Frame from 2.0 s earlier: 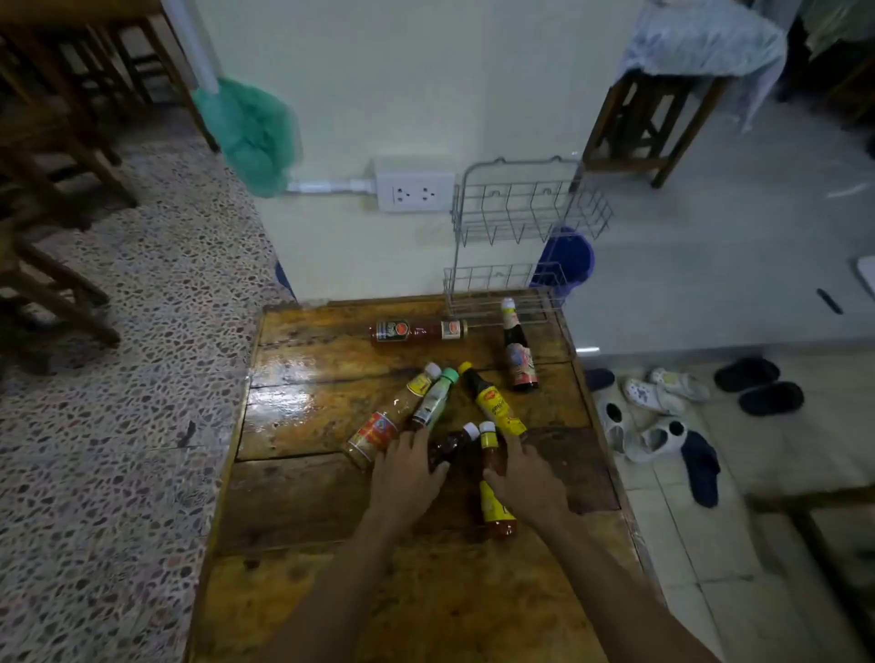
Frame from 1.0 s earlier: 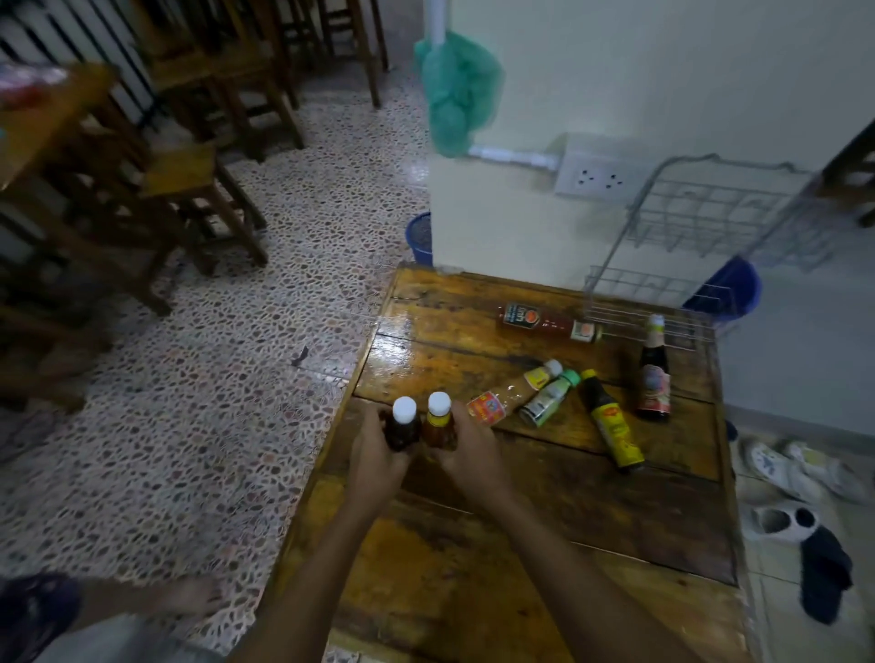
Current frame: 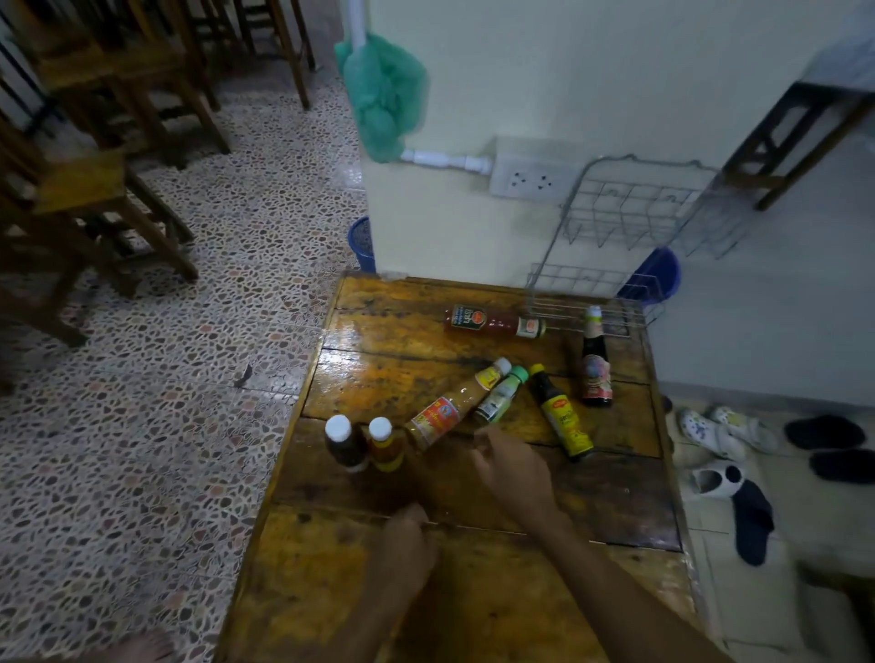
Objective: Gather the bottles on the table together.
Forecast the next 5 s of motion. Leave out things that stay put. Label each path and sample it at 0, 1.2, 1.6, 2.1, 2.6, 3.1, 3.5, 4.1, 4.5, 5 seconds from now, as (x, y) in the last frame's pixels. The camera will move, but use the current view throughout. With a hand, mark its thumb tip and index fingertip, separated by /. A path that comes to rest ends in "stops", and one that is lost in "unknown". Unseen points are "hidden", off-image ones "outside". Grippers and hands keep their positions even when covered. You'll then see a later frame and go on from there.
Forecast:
small bottle with green cap: (500, 395) (503, 453) (391, 516) (348, 502) (352, 495) stops
dark bottle with yellow cap and yellow label: (561, 413) (537, 459) (427, 506) (391, 492) (385, 490) stops
tall pale amber bottle with white cap and orange label: (454, 406) (454, 406) (454, 406) (454, 406) (454, 406) (454, 406) (454, 406) (451, 406) (478, 425) (463, 553)
dark bottle with pink label and red-white cap: (596, 361) (596, 361) (596, 361) (596, 361) (596, 361) (596, 361) (596, 361) (592, 358) (588, 406) (524, 518)
left hand: (437, 530)/(428, 526) (517, 488)/(497, 457) (407, 536)/(387, 491) (360, 509)/(347, 480) (363, 511)/(349, 474) (420, 561)/(386, 526) (518, 465)/(495, 430) (478, 408)/(453, 382) (507, 432)/(480, 405) (497, 557)/(453, 538)
right hand: (474, 454)/(478, 438) (525, 475)/(544, 451) (417, 530)/(431, 495) (377, 510)/(395, 475) (376, 511)/(395, 476) (484, 526)/(494, 492) (593, 467)/(603, 443) (579, 371)/(600, 372) (574, 427)/(592, 413) (518, 561)/(519, 503)

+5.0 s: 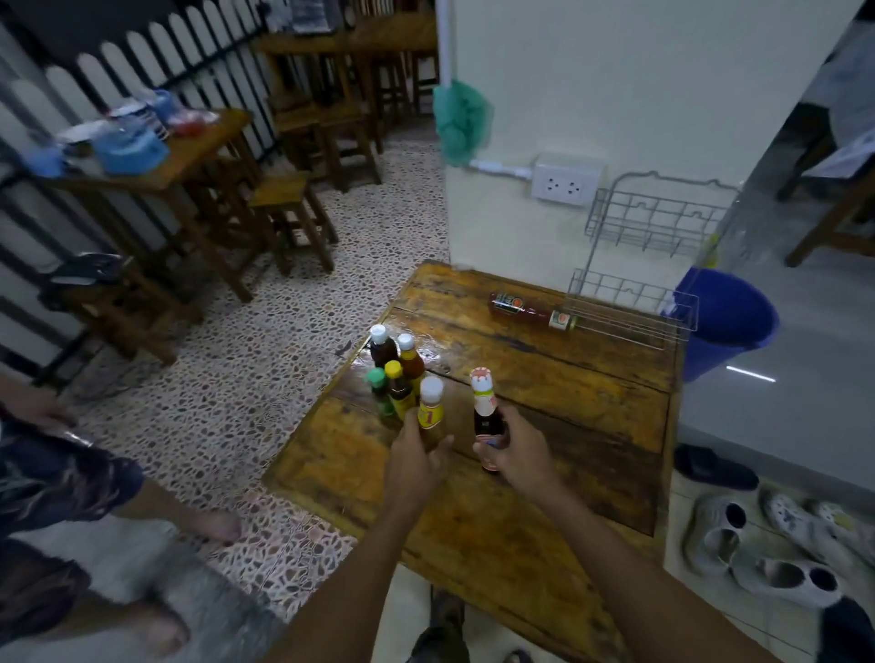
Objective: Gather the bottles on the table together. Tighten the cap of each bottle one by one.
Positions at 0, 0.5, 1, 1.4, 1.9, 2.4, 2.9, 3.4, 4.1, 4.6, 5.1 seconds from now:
tall pale amber bottle with white cap and orange label: (432, 424) (357, 411) (352, 402) (354, 401) (354, 394) stops
dark bottle with pink label and red-white cap: (488, 421) (420, 426) (389, 422) stops
red chili sauce bottle with gold cap: (532, 313) (532, 313) (532, 313) (532, 313) (532, 313) (532, 313) (532, 312) (530, 332) (468, 384) (465, 384) (504, 366)
left hand: (456, 434)/(429, 415) (378, 417)/(358, 398) (370, 410)/(357, 389) (371, 418)/(356, 388) (445, 467)/(425, 431) (533, 331)/(522, 303) (516, 317)/(529, 297) (522, 363)/(517, 333) (488, 400)/(470, 386) (490, 405)/(484, 390) (514, 400)/(505, 375)
right hand: (473, 448)/(489, 413) (405, 444)/(417, 414) (377, 438)/(391, 421) (378, 432)/(398, 420) (482, 457)/(503, 438) (548, 366)/(570, 362) (562, 317)/(571, 328) (539, 314)/(562, 303) (461, 380)/(464, 338) (454, 375)/(463, 359) (537, 315)/(547, 338)

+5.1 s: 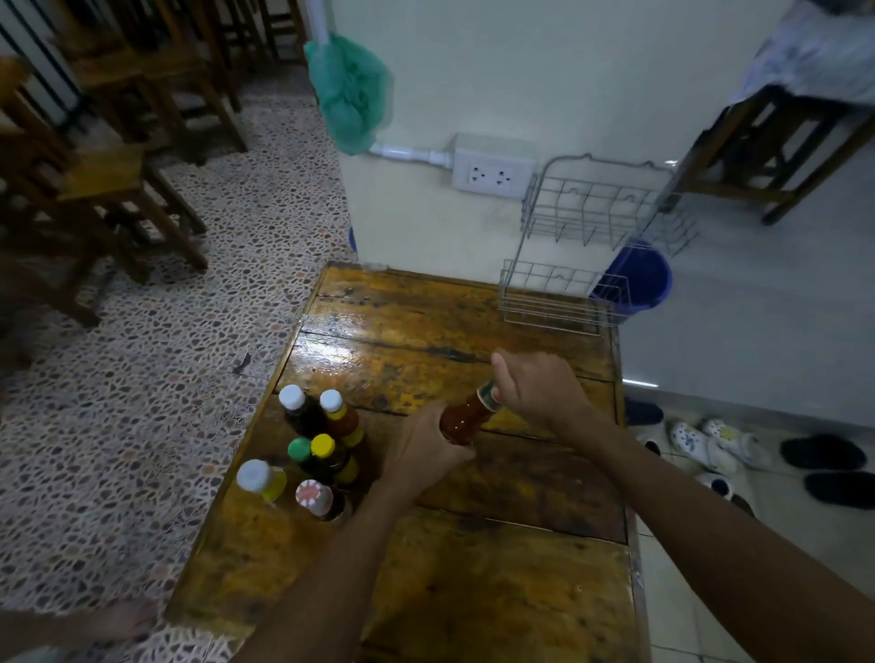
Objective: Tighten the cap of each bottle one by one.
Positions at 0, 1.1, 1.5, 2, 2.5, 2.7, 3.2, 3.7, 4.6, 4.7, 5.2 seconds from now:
red chili sauce bottle with gold cap: (463, 418) (505, 457) (493, 452) (485, 450) (492, 458) (490, 458) (482, 467) (489, 433) (594, 402) stops
left hand: (478, 450)/(461, 420) (502, 503)/(495, 454) (488, 485)/(476, 441) (479, 493)/(480, 450) (490, 498)/(481, 452) (487, 492)/(477, 451) (468, 489)/(459, 442) (504, 474)/(488, 441) (595, 426)/(591, 393) (595, 425)/(590, 392) (578, 433)/(552, 390)
right hand: (497, 357)/(509, 379) (554, 406)/(558, 429) (539, 420)/(547, 429) (531, 413)/(536, 425) (533, 426)/(546, 430) (533, 455)/(545, 429) (521, 451)/(531, 446) (485, 423)/(512, 407) (593, 400)/(608, 380) (591, 400)/(606, 378) (591, 427)/(616, 410)

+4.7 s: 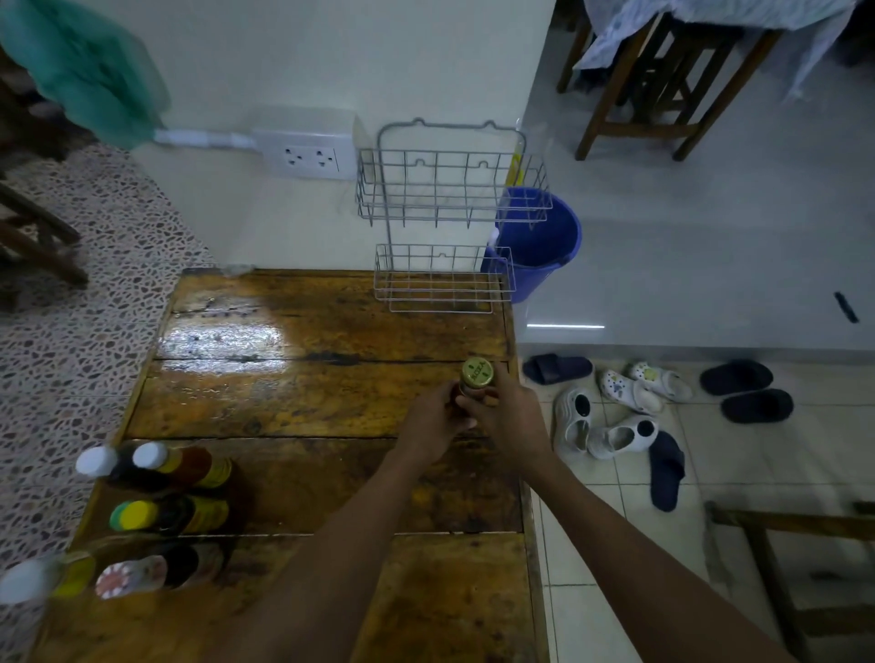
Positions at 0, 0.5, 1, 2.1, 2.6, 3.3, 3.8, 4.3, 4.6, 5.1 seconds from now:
dark bottle with pink label and red-white cap: (164, 569) (164, 569) (164, 569) (308, 530) (321, 513) (361, 528) (374, 522) (392, 508) (456, 455) (469, 438)
left hand: (475, 421)/(469, 384) (456, 433)/(428, 389) (211, 599)/(196, 589) (309, 557)/(296, 502) (330, 545)/(329, 471) (355, 558)/(346, 508) (378, 554)/(371, 476) (398, 527)/(383, 482) (476, 487)/(457, 450) (476, 458)/(466, 436)
right hand: (460, 400)/(475, 372) (463, 428)/(489, 404) (162, 590)/(173, 547) (354, 520)/(368, 513) (328, 490)/(357, 498) (416, 504)/(425, 491) (417, 477)/(437, 512) (436, 494)/(442, 487) (439, 452)/(467, 447) (456, 440)/(480, 428)

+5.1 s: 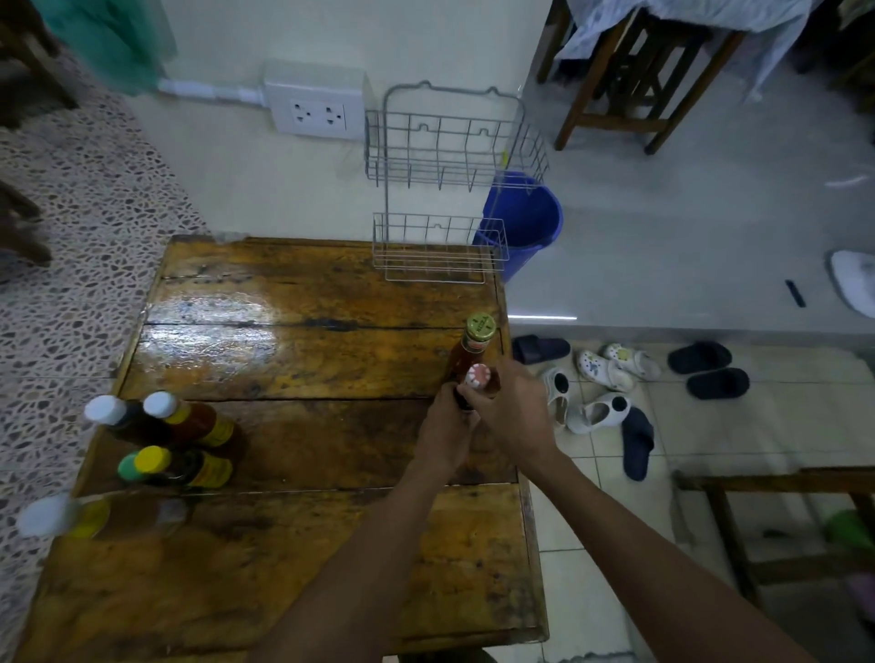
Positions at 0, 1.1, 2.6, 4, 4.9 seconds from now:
dark bottle with yellow cap and yellow label: (186, 466) (186, 466) (325, 480) (440, 483) (477, 430)
left hand: (475, 412)/(465, 393) (213, 524)/(193, 516) (325, 514)/(326, 482) (427, 505)/(422, 461) (473, 451)/(461, 431)
right hand: (461, 389)/(483, 378) (136, 488)/(130, 442) (326, 433)/(351, 460) (477, 452)/(489, 466) (464, 430)/(481, 417)

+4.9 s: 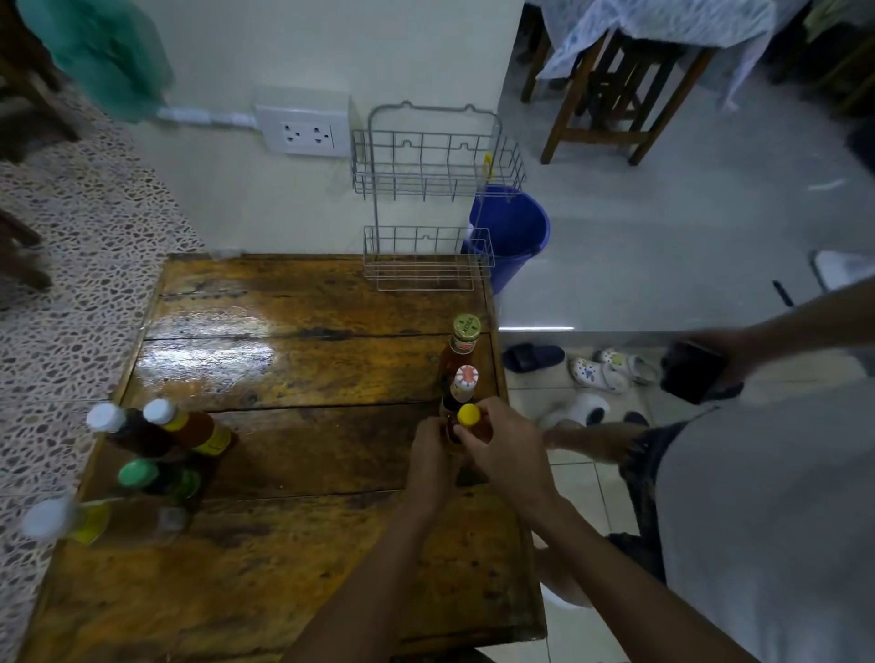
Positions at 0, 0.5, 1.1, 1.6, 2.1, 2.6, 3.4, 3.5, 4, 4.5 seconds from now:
tall pale amber bottle with white cap and orange label: (109, 521) (109, 521) (94, 538) (163, 543) (285, 487) (312, 475) (343, 469) (337, 476) (358, 433) (402, 358)
left hand: (466, 450)/(454, 430) (372, 473)/(356, 462) (157, 533)/(127, 525) (205, 559)/(174, 530) (294, 516)/(279, 484) (322, 505)/(309, 466) (348, 500)/(336, 473) (361, 507)/(348, 472) (376, 461)/(355, 429) (415, 382)/(414, 341)
right hand: (454, 426)/(470, 413) (335, 450)/(359, 431) outside/(29, 501) (101, 510)/(143, 504) (301, 423)/(326, 442) (316, 431)/(353, 438) (364, 412)/(379, 414) (349, 429)/(374, 433) (384, 388)/(397, 380) (398, 315)/(420, 324)

